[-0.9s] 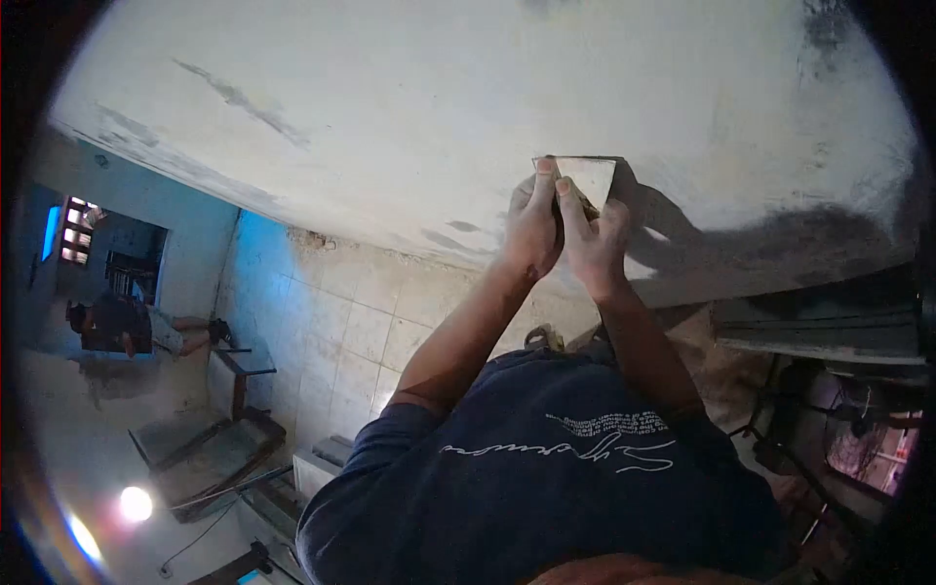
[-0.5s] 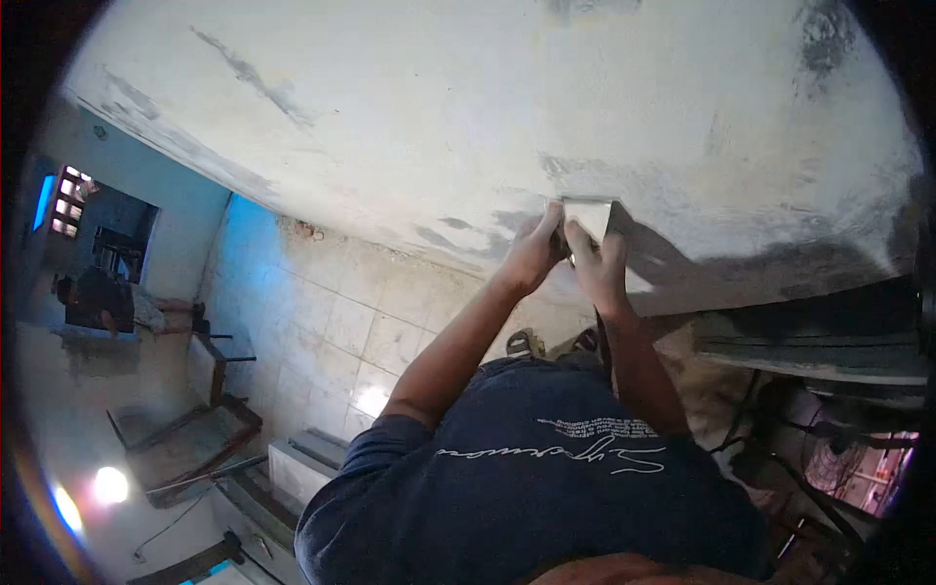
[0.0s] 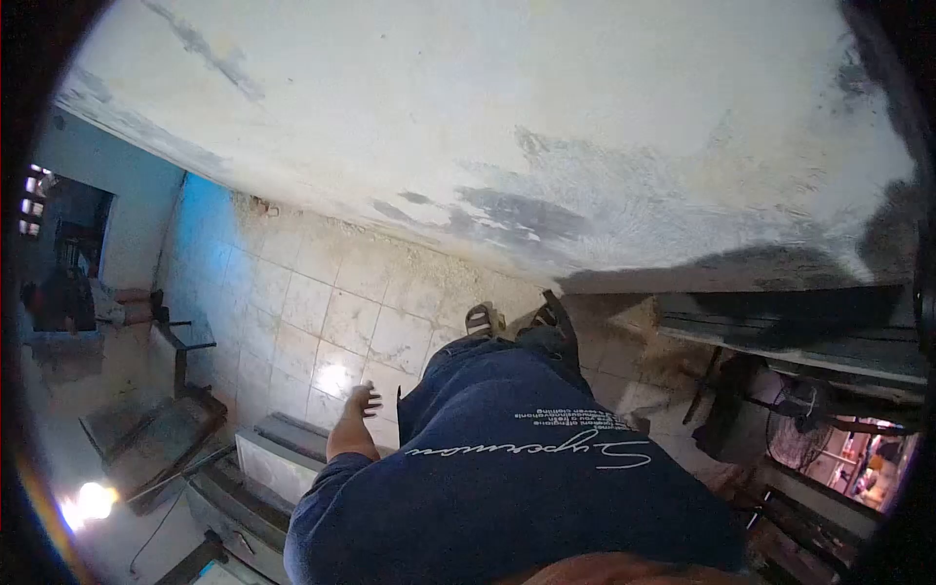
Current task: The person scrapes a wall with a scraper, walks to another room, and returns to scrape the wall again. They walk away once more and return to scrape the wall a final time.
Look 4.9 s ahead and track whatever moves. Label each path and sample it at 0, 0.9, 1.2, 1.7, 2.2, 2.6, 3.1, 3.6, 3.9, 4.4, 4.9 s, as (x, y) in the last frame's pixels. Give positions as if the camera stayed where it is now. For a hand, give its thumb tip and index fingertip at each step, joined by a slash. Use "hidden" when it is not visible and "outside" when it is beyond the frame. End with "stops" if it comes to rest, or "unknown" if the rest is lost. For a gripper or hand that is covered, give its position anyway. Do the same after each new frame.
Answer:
wide metal scraper: (597, 296) (630, 378) (662, 343) (687, 295) (684, 317) (721, 304) (718, 306) (668, 340) (669, 340) (643, 293) (568, 190)
left hand: (372, 382)/(376, 389) (555, 313)/(550, 304) (587, 315)/(579, 307) (640, 351)/(628, 337) (627, 341)/(617, 330) (633, 327)/(623, 317) (636, 323)/(626, 313) (675, 351)/(673, 334) (670, 351)/(664, 341) (588, 306)/(600, 288) (539, 197)/(557, 205)
right hand: (620, 418)/(623, 422) (631, 379)/(628, 388) (655, 356)/(648, 358) (678, 304)/(680, 308) (692, 325)/(695, 328) (735, 311)/(739, 315) (733, 314)/(734, 319) (679, 343)/(680, 349) (655, 353)/(650, 353) (627, 303)/(618, 300) (553, 196)/(555, 194)

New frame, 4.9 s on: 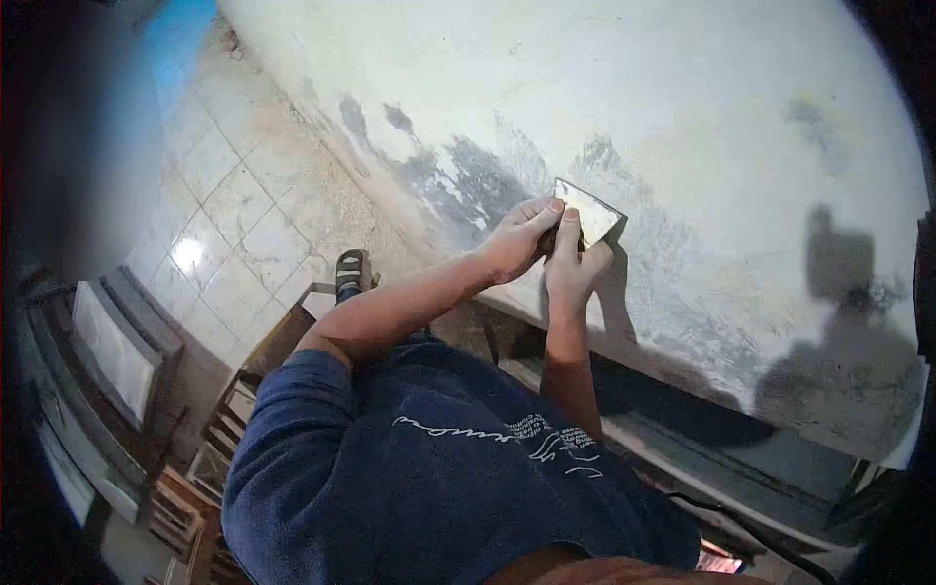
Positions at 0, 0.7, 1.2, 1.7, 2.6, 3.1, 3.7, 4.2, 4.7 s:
wide metal scraper: (585, 218) (587, 211) (593, 216) (589, 218) (600, 210) (581, 222) (574, 207) (556, 192) (497, 266)
left hand: (555, 205)/(566, 223) (560, 189)/(571, 215) (565, 200)/(575, 224) (563, 194)/(570, 221) (572, 183)/(578, 211) (554, 195)/(561, 220) (549, 183)/(555, 209) (533, 175)/(541, 199) (467, 245)/(465, 249)
right hand: (571, 214)/(567, 212) (573, 200)/(568, 201) (577, 207)/(570, 208) (574, 205)/(570, 198) (583, 203)/(574, 202) (563, 209)/(555, 209) (557, 198)/(551, 195) (536, 196)/(531, 197) (481, 274)/(477, 273)

